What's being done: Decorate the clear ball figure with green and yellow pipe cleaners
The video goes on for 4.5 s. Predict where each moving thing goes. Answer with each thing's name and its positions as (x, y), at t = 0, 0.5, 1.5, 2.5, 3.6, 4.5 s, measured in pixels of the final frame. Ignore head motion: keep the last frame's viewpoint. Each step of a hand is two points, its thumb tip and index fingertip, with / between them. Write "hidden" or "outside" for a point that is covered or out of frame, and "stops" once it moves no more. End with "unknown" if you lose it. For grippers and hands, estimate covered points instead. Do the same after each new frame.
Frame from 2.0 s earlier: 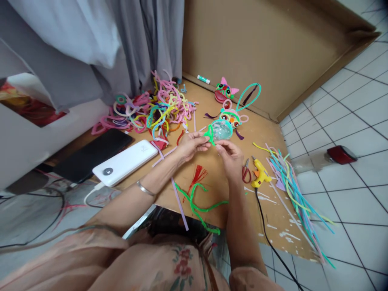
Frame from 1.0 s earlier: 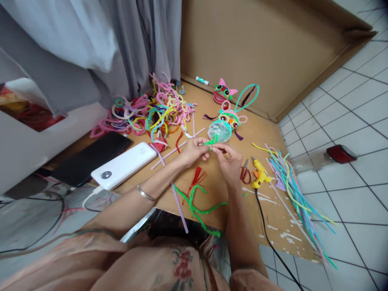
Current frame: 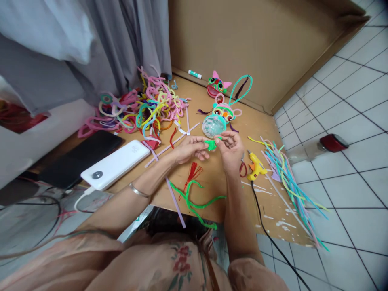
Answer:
small folded green pipe cleaner piece: (210, 145) (211, 144) (207, 133) (205, 130) (207, 137) (210, 144)
left hand: (213, 147)/(212, 146) (215, 152)/(212, 151) (210, 138)/(206, 140) (208, 134)/(204, 137) (209, 143)/(204, 148) (213, 153)/(208, 154)
right hand: (216, 138)/(223, 136) (217, 138)/(224, 135) (212, 138)/(213, 141) (209, 139)/(209, 141) (207, 141)/(211, 139) (208, 144)/(212, 142)

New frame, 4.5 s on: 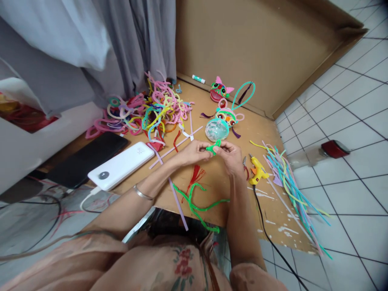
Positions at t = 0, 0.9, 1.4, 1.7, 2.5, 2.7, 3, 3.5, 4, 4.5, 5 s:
small folded green pipe cleaner piece: (214, 148) (214, 148) (207, 135) (210, 136) (211, 143) stops
left hand: (216, 157)/(211, 157) (219, 156)/(210, 158) (212, 139)/(210, 143) (213, 140)/(211, 144) (214, 141)/(210, 142) (213, 139)/(208, 143) (214, 140)/(208, 145) (212, 139)/(209, 143) (212, 140)/(212, 144) (211, 139)/(211, 145) (212, 139)/(209, 142)

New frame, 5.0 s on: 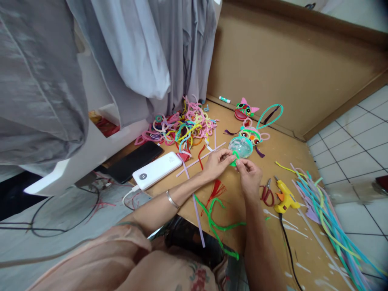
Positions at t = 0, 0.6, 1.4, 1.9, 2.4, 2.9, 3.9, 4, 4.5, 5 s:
small folded green pipe cleaner piece: (235, 159) (234, 158) (244, 156) (243, 156) (243, 157) (240, 157) (240, 156) (239, 156) (240, 158) (232, 160)
left hand: (236, 156)/(233, 159) (234, 156)/(233, 161) (216, 108)/(218, 98) (199, 127)/(197, 124) unknown
right hand: (236, 161)/(235, 164) (235, 162)/(233, 165) (246, 159)/(242, 160) (246, 159)/(242, 161) (246, 159)/(242, 161) (242, 159)/(239, 160) (243, 160)/(240, 160) (242, 159)/(239, 160) (244, 158)/(240, 162) (234, 158)/(232, 164)

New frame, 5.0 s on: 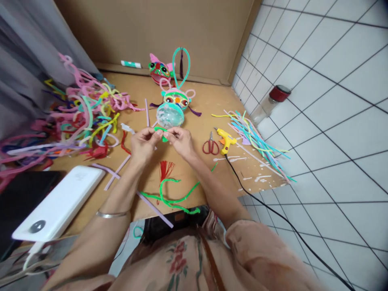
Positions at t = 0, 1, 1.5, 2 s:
left hand: (163, 132)/(160, 136) (143, 122)/(155, 132) (152, 125)/(157, 135) (155, 126)/(160, 134)

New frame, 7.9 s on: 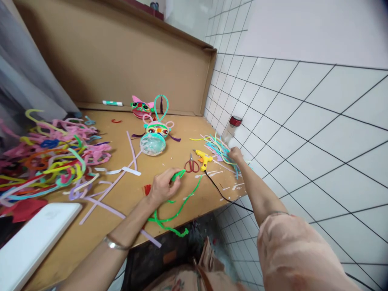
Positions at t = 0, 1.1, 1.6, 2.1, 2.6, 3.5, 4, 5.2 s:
small folded green pipe cleaner piece: (179, 175) (106, 159) (49, 149) (57, 158) (58, 173) (116, 198) (157, 174) (146, 153)
long green pipe cleaner: (161, 225) (161, 225) (161, 225) (161, 225) (162, 225) (186, 170) (167, 170) (161, 168)
left hand: (178, 177)/(182, 173) (108, 160)/(107, 156) (48, 152)/(30, 150) (66, 156)/(55, 157) (69, 175)/(56, 174) (118, 198)/(116, 200) (157, 173)/(155, 174) (144, 154)/(146, 149)

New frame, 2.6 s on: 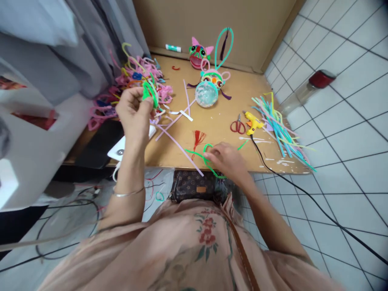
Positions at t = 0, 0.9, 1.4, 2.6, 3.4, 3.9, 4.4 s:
small folded green pipe cleaner piece: (149, 93) (183, 125) (213, 118) (205, 98) (205, 100) stops
long green pipe cleaner: (207, 163) (245, 120) (225, 115) (214, 116) (212, 115) (214, 121) (212, 120)
left hand: (156, 96)/(147, 95) (186, 125)/(182, 129) (215, 117)/(211, 119) (205, 97)/(204, 95) (206, 100)/(204, 102) stops
right hand: (207, 153)/(210, 157) (242, 127)/(232, 132) (225, 117)/(219, 121) (215, 94)/(214, 100) (205, 106)/(204, 112) (204, 108)/(206, 114) (206, 106)/(207, 113)

